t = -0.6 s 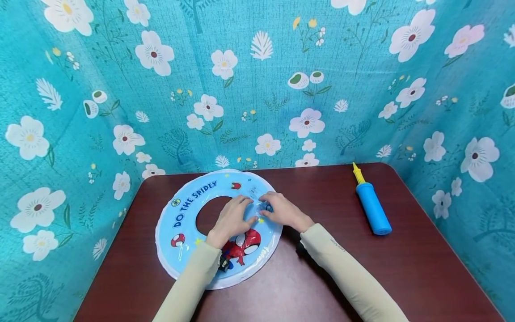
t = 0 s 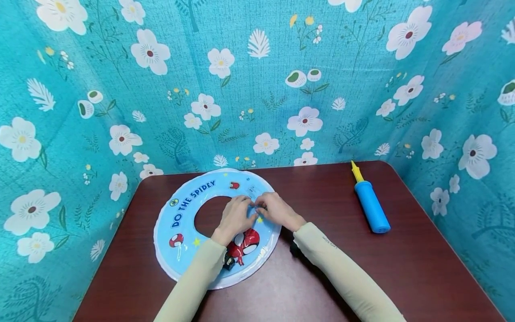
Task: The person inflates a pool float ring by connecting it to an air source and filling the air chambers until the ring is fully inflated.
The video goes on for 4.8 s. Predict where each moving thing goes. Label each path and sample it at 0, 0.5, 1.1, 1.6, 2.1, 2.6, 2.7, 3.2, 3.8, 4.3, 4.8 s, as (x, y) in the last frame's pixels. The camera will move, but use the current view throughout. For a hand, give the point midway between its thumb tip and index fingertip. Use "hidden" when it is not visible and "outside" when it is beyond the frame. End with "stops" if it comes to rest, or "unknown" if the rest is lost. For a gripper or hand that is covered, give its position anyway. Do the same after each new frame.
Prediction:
right hand: (260, 208) (260, 208) (260, 207) (260, 206) (261, 206) (262, 206) (262, 205) (263, 205) (265, 204) (269, 204) (269, 203)

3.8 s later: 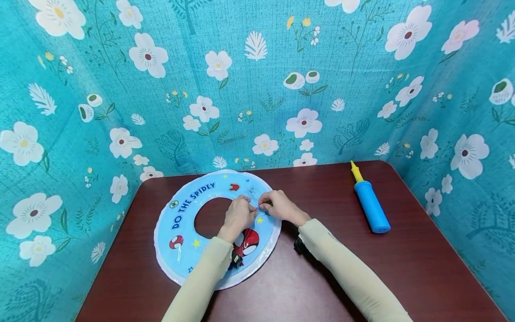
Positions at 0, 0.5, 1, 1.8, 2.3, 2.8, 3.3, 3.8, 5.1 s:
right hand: (264, 205) (268, 206) (269, 205) (292, 200) (308, 198) (324, 194) (339, 187) (350, 187) (366, 188)

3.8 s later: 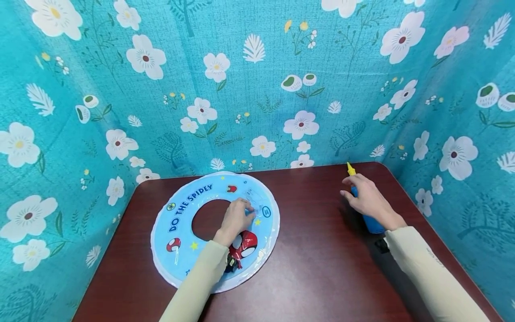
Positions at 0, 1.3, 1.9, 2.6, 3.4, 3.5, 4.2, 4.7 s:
right hand: (347, 188) (362, 189) (365, 194) (368, 201) (370, 198) (369, 198) (367, 196) (366, 192)

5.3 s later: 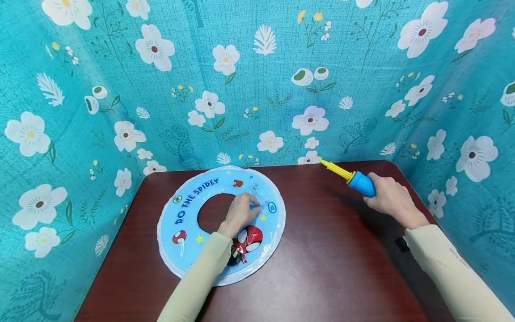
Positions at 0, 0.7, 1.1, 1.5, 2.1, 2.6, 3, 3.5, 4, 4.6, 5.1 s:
blue hand pump with yellow nozzle: (369, 188) (360, 184) (355, 182) (349, 180) (337, 184) (327, 188) (320, 192) (314, 196) (310, 198) (307, 193) (301, 188)
right hand: (370, 191) (362, 187) (356, 185) (351, 185) (341, 189) (331, 192) (325, 195) (319, 200) (317, 200) (313, 195) (305, 188)

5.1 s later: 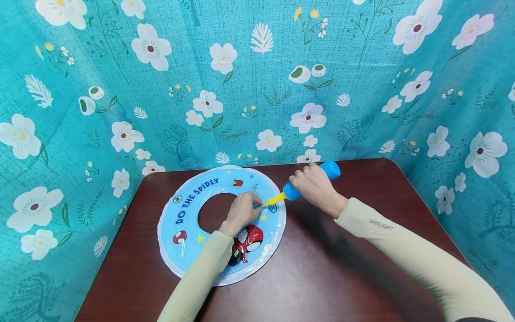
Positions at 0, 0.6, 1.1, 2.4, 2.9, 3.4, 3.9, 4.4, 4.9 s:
blue Spider-Man swim ring: (203, 191) (204, 190) (205, 190) (196, 191) (194, 191) stops
blue hand pump with yellow nozzle: (300, 186) (297, 184) (288, 176) (296, 187) (301, 197) (303, 196) (305, 195) (324, 184) (293, 188)
left hand: (267, 206) (267, 206) (268, 205) (258, 204) (275, 200) (286, 198) (283, 199) stops
right hand: (304, 186) (300, 184) (292, 176) (305, 185) (313, 192) (312, 194) (317, 194) (337, 180) (304, 182)

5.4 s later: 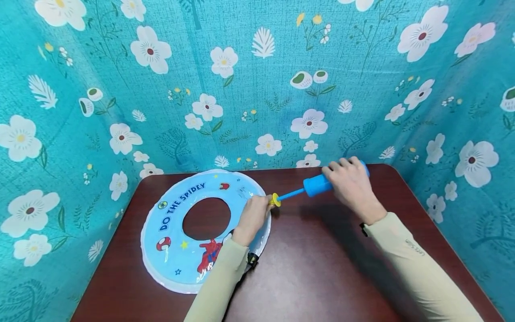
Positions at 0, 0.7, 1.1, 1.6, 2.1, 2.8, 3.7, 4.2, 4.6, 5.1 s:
blue hand pump with yellow nozzle: (321, 184) (291, 193) (317, 186) (326, 181) (295, 191) (323, 181) (291, 192) (313, 185) (330, 178) (298, 189)
right hand: (335, 174) (302, 186) (330, 178) (341, 172) (307, 183) (336, 171) (302, 185) (326, 176) (346, 169) (308, 181)

